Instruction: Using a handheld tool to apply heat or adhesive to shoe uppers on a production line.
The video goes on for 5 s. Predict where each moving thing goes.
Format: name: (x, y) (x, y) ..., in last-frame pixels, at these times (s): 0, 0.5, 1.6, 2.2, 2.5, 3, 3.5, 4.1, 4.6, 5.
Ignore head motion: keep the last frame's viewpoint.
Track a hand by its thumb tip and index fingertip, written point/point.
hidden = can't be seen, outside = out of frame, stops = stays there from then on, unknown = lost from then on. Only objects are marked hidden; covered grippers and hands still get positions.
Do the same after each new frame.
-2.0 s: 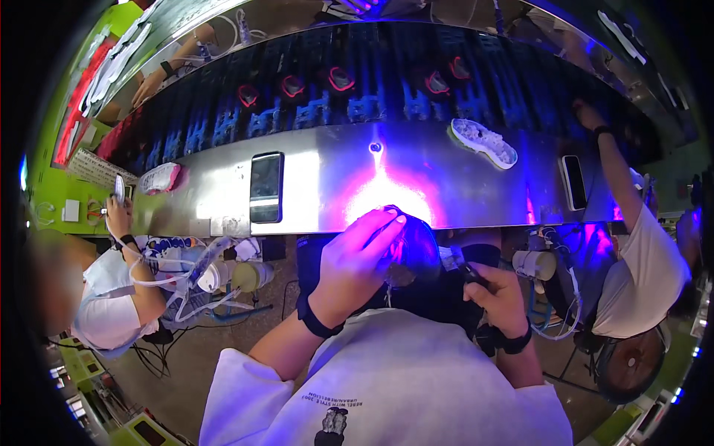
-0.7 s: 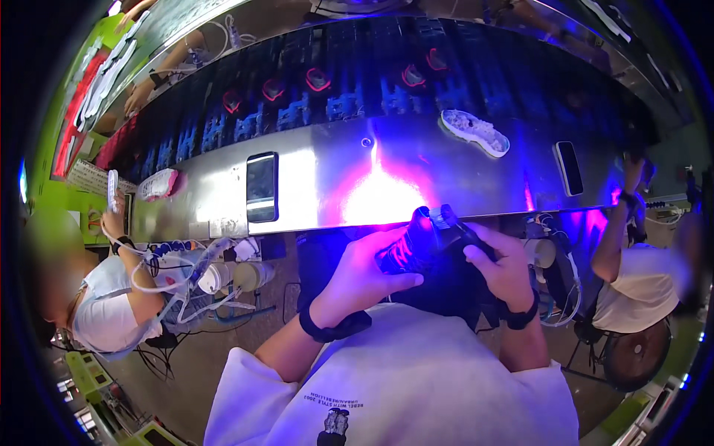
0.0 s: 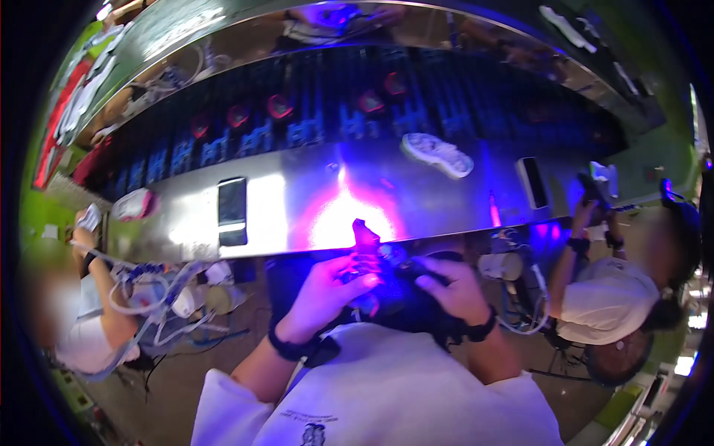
black-handled adhesive brush: (417, 268) (420, 265) (440, 273) (418, 242) (425, 247) (424, 252) (432, 242) (470, 220) (462, 212) (475, 222)
black shoe upper with red laces: (365, 262) (363, 256) (359, 245) (344, 249) (357, 255) (367, 265) (355, 256) (260, 107) (275, 99) (256, 115)
black shoe upper with red laces: (394, 83) (394, 83) (394, 83) (394, 83) (394, 83) (394, 83) (394, 83) (394, 83) (394, 83) (326, 83)
left hand: (376, 281)/(378, 270) (368, 273)/(373, 268) (369, 250)/(369, 243) (335, 232)/(360, 253) (342, 238)/(366, 251) (349, 253)/(380, 258) (348, 237)/(379, 238) (286, 98)/(271, 108) (304, 90)/(293, 88) (357, 101)/(344, 81)
right hand: (419, 282)/(416, 258) (419, 277)/(413, 254) (444, 287)/(440, 264) (431, 259)/(425, 232) (436, 263)/(429, 237) (433, 266)/(426, 241) (428, 256)/(424, 233) (466, 244)/(468, 224) (460, 232)/(464, 214) (470, 243)/(475, 230)

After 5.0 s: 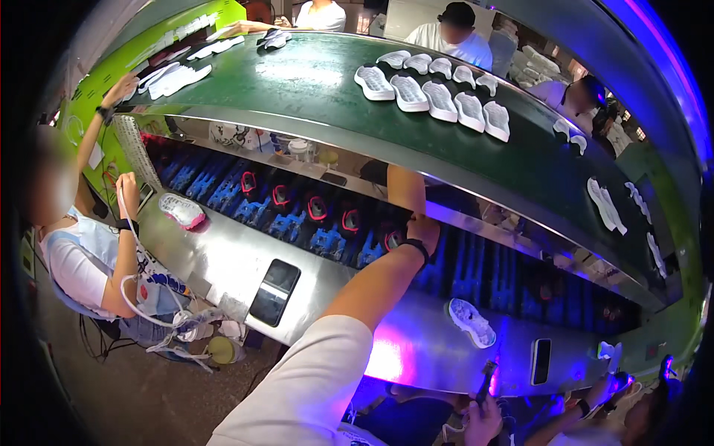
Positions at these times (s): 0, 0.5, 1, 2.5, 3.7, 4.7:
black-handled adhesive brush: (485, 385) (478, 380) (456, 396) (432, 419) (437, 408) (435, 405)
black shoe upper with red laces: (425, 231) (407, 347) (406, 392) (402, 398) (387, 388) (403, 402)
left hand: (430, 240)/(428, 217) (394, 359)/(417, 343) (394, 393)/(408, 365) (376, 399)/(402, 391) (366, 389)/(382, 369) (391, 425)/(403, 400)
right hand: (474, 401)/(482, 391) (466, 399)/(472, 386) (450, 410)/(456, 394) (431, 430)/(432, 414) (436, 422)/(441, 405) (435, 418)/(433, 405)

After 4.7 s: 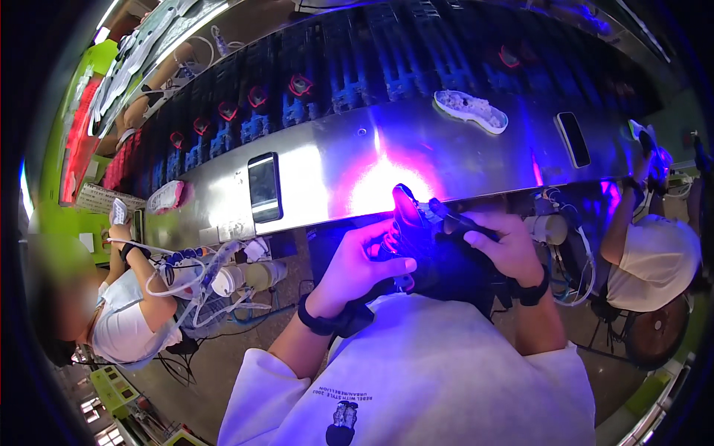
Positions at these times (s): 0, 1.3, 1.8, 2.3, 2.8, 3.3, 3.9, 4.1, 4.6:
black-handled adhesive brush: (460, 221) (466, 227) (467, 216) (455, 203) (467, 212) (465, 200) (520, 174) (518, 184) (503, 142)
black shoe upper with red laces: (406, 229) (398, 210) (384, 205) (393, 210) (403, 218) (397, 165) (314, 78) (313, 80) (307, 77)
left hand: (414, 265)/(415, 229) (404, 226)/(402, 204) (385, 203)/(399, 209) (372, 202)/(397, 211) (391, 216)/(422, 223) (397, 187)/(407, 165) (326, 69)/(315, 79) (315, 69)/(304, 80) (345, 158)/(345, 167)
right hand: (468, 237)/(458, 222) (473, 242)/(468, 223) (477, 236)/(473, 212) (471, 221)/(466, 194) (471, 229)/(468, 205) (462, 215)/(459, 195) (518, 203)/(520, 183) (517, 208)/(519, 188) (503, 162)/(503, 148)

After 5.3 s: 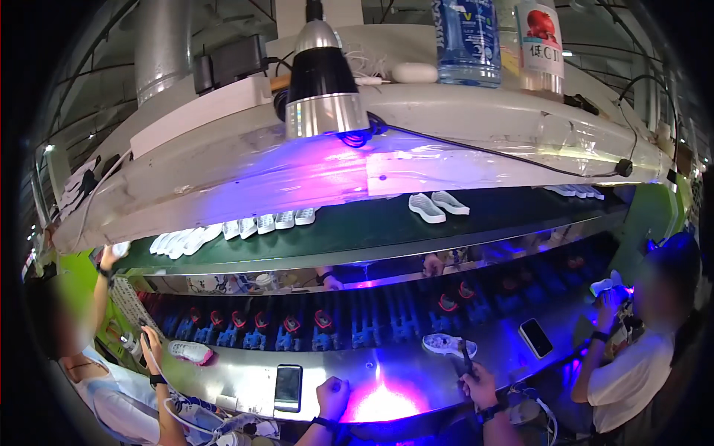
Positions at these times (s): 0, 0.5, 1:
left hand: (346, 382)/(344, 388) (342, 381)/(340, 388) (368, 372)/(370, 373)

